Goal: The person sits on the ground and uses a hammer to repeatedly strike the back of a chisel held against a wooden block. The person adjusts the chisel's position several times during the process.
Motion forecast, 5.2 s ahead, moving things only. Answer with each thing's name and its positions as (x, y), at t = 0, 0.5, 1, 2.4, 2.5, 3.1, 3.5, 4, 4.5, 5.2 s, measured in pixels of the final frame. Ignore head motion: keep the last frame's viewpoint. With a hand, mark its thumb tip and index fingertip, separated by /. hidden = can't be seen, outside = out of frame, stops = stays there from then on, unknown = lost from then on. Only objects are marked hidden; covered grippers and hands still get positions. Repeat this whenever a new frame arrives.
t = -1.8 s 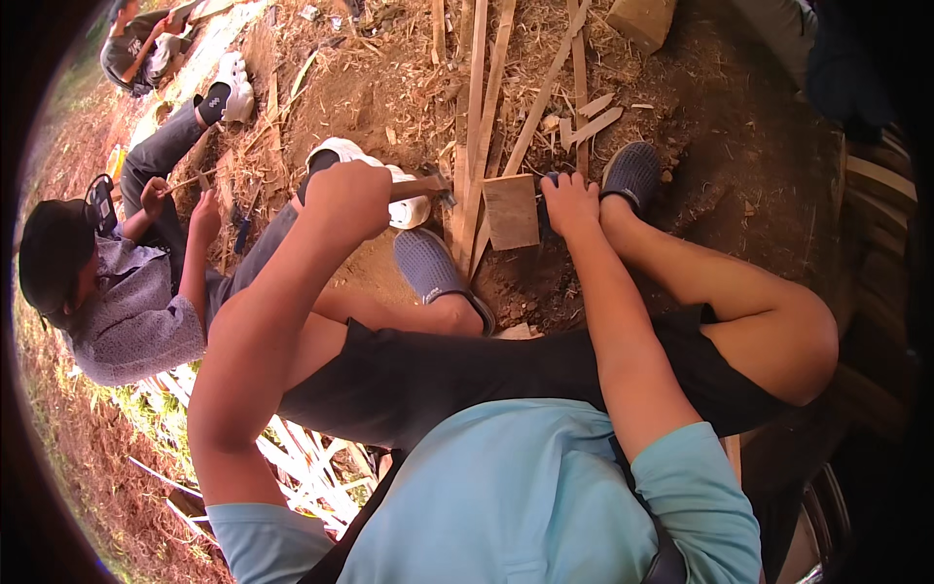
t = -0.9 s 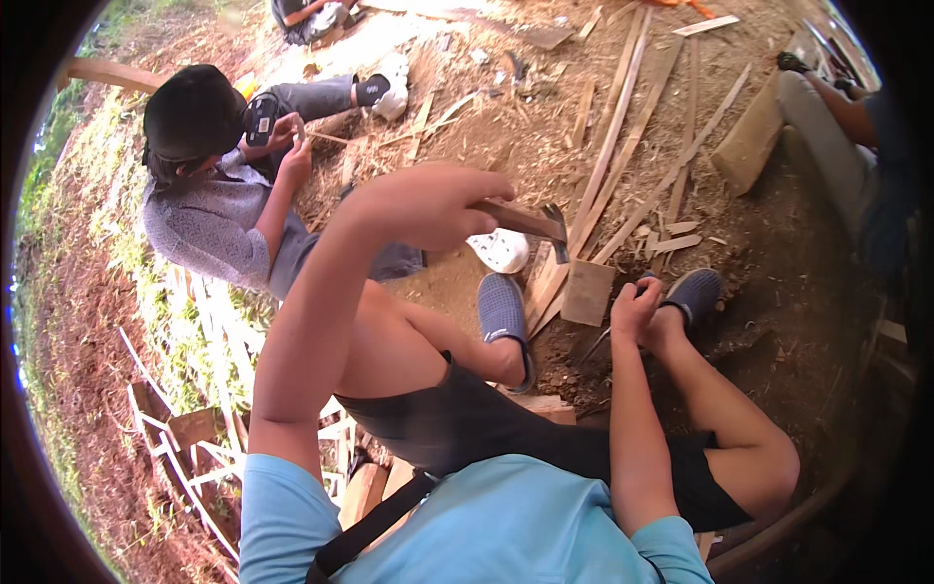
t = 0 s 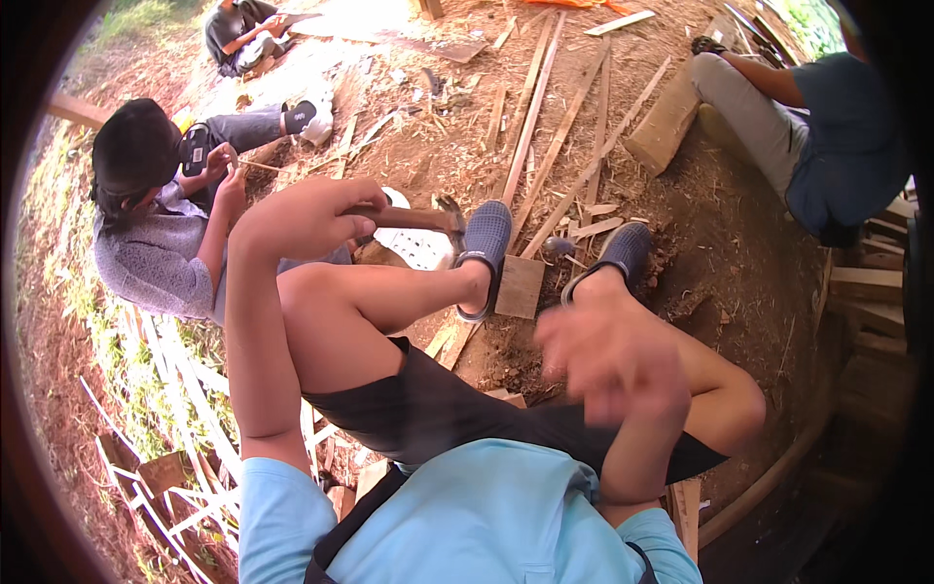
claw hammer with wooden handle: (406, 219) (320, 233) (340, 262) hidden hidden (317, 204) (513, 295) (597, 196) (606, 185) (609, 197)
left hand: (367, 229)/(376, 208) (301, 235)/(304, 228) (316, 264)/(321, 261) (324, 243)/(312, 240) (316, 251)/(303, 252) (240, 170)/(230, 202) (451, 386)/(447, 355) (432, 375)/(444, 333) (437, 355)/(439, 311) (457, 366)/(451, 321)
right hand: (598, 392)/(575, 361) outside outside (459, 523)/(436, 522) (459, 508)/(435, 497) (427, 294)/(390, 304) (575, 214)/(552, 220) (585, 172)/(591, 178) (588, 179)/(612, 177) (591, 191)/(616, 183)

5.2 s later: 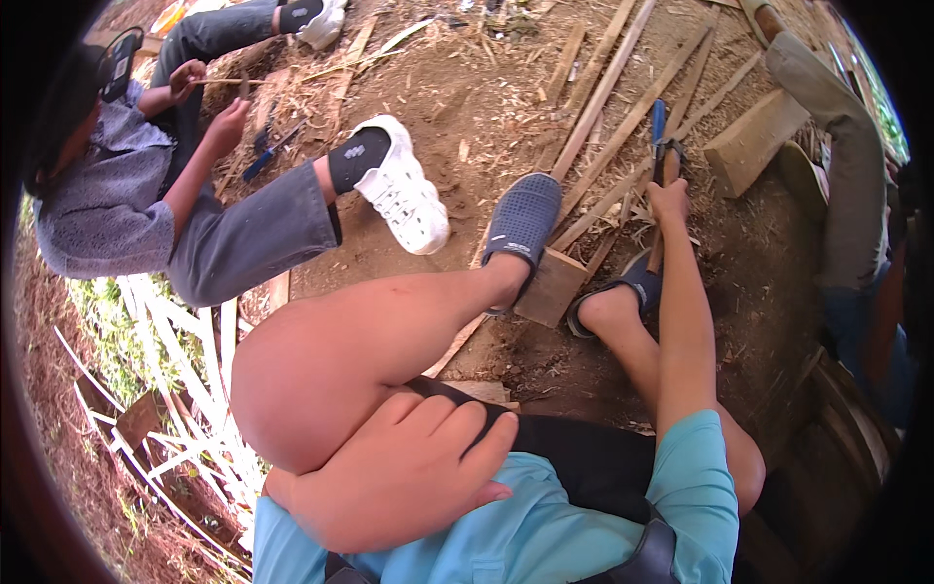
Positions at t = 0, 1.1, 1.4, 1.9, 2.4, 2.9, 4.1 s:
claw hammer with wooden handle: (665, 197) (664, 184) (682, 199) (725, 382) (720, 382) (737, 421) (666, 395)
blue-handled chisel: (657, 142) (650, 160) (642, 115) (795, 325) (766, 345) (789, 406) (680, 278)
left hand: (494, 492)/(491, 429) (407, 450)/(431, 438) (354, 364)/(369, 343) (473, 390)/(464, 364) (533, 309)/(583, 276) (536, 311)/(578, 286) (604, 249)/(617, 254)
right hand: (650, 184)/(677, 184) (650, 173)/(662, 159) (667, 171)/(669, 152) (728, 362)/(772, 318) (721, 363)/(754, 328) (752, 407)/(779, 380) (635, 400)/(670, 352)

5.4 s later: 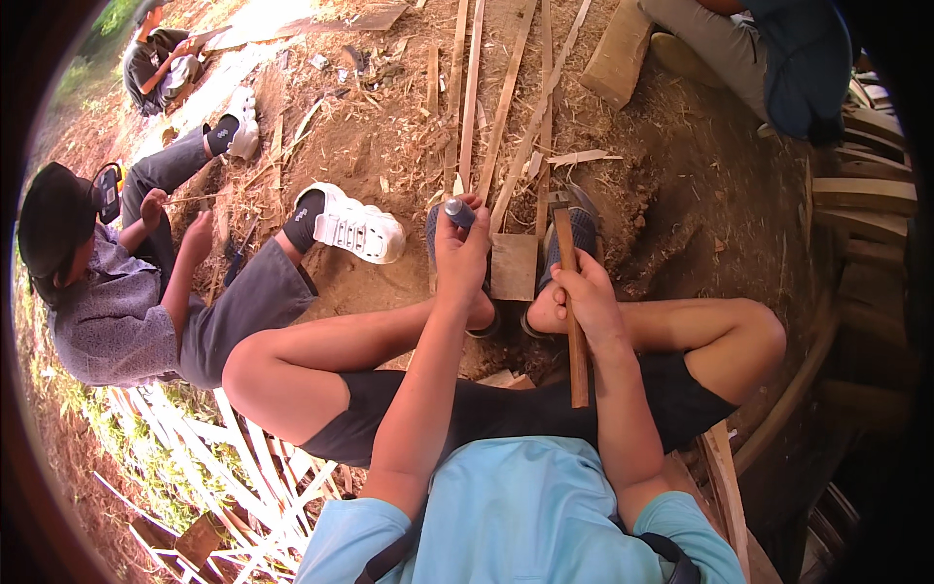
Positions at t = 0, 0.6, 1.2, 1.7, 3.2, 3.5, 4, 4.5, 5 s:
blue-handled chisel: (461, 216) (467, 222) (482, 212) stops
left hand: (481, 210)/(472, 202) (491, 221)/(481, 211) stops

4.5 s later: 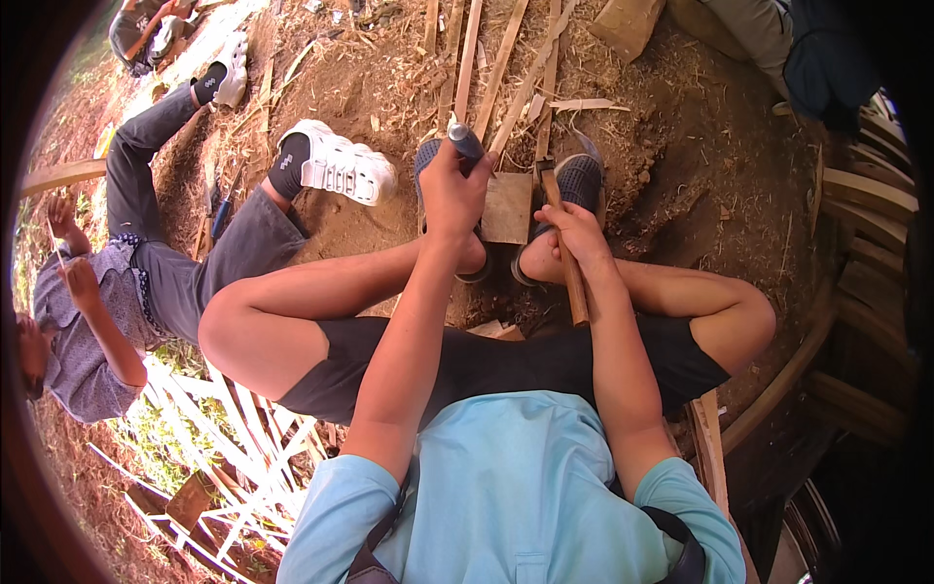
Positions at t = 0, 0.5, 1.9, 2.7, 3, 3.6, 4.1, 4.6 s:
claw hammer with wooden handle: (562, 235) (563, 235) (742, 291) (607, 208) (558, 261) stops
blue-handled chisel: (468, 146) (469, 146) (498, 165) (498, 160) (485, 156) (436, 150) (450, 153) (446, 154)
right hand: (546, 206)/(540, 213) (547, 205)/(540, 213) (671, 317)/(631, 220) (602, 219)/(579, 213) (548, 234)/(545, 241) stops

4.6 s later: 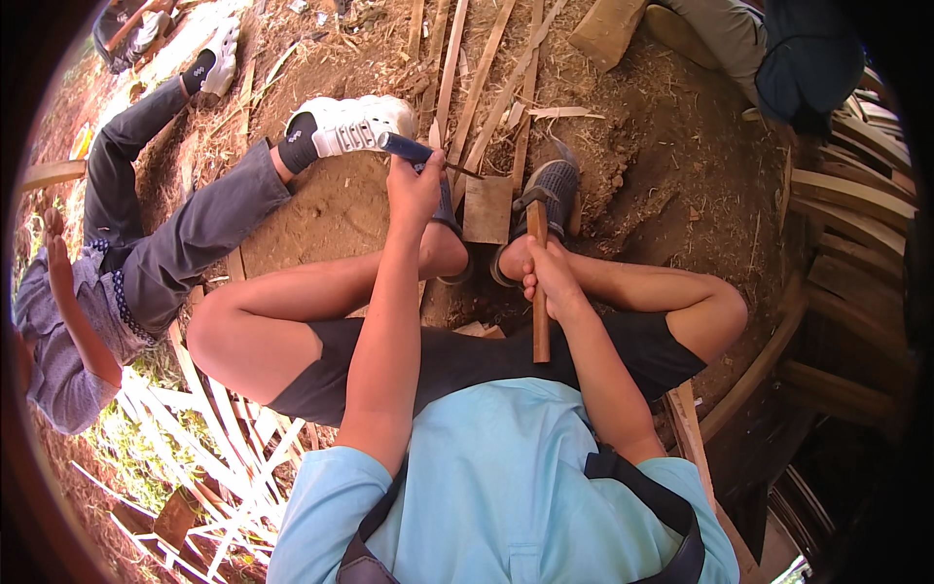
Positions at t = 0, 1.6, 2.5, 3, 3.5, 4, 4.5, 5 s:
claw hammer with wooden handle: (539, 269) (607, 205) (622, 179) (626, 218) (522, 222) (524, 221) (532, 225) (534, 225)
blue-handled chisel: (430, 158) (487, 144) (513, 152) (506, 153) (482, 161) (429, 154) (448, 147) (451, 144)
left hand: (438, 149)/(427, 151) (506, 160)/(490, 146) (513, 163)/(502, 151) (512, 165)/(497, 152) (497, 164)/(481, 156) (432, 140)/(426, 146) (462, 142)/(444, 137) (472, 146)/(455, 141)
right hand: (529, 237)/(528, 248) (613, 213)/(595, 214) (627, 194)/(615, 183) (624, 208)/(599, 210) (521, 235)/(531, 241) (525, 233)/(535, 233) stops

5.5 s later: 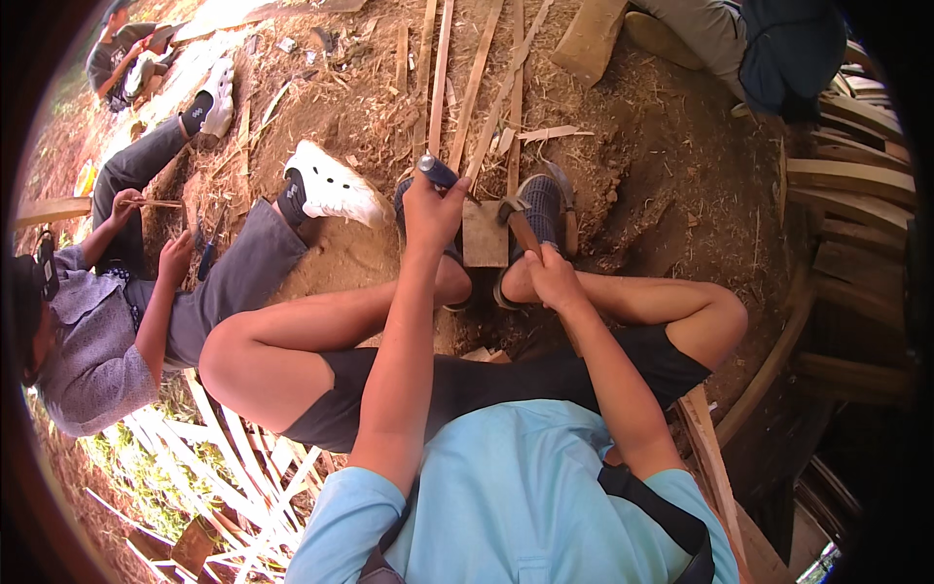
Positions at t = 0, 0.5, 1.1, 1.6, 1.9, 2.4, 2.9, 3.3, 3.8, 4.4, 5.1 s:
claw hammer with wooden handle: (531, 247) (531, 245) (531, 245) (672, 212) (574, 221) (640, 217) (525, 279) stops
blue-handled chisel: (445, 178) (450, 177) (459, 176) (480, 174) (499, 177) (496, 184) (451, 177) (423, 184) (442, 180) stops
left hand: (465, 178)/(448, 176) (471, 181)/(451, 177) (481, 184)/(460, 177) (497, 183)/(478, 169) (510, 183)/(493, 168) (507, 193)/(490, 179) (470, 174)/(449, 174) (428, 169)/(414, 170) (452, 171)/(437, 175) (455, 169)/(437, 174) (459, 168)/(438, 172)
right hand: (529, 251)/(537, 262) (529, 251)/(536, 261) (529, 251)/(533, 261) (677, 258)/(644, 209) (577, 238)/(585, 218) (609, 244)/(593, 221) (532, 287)/(546, 284) stops

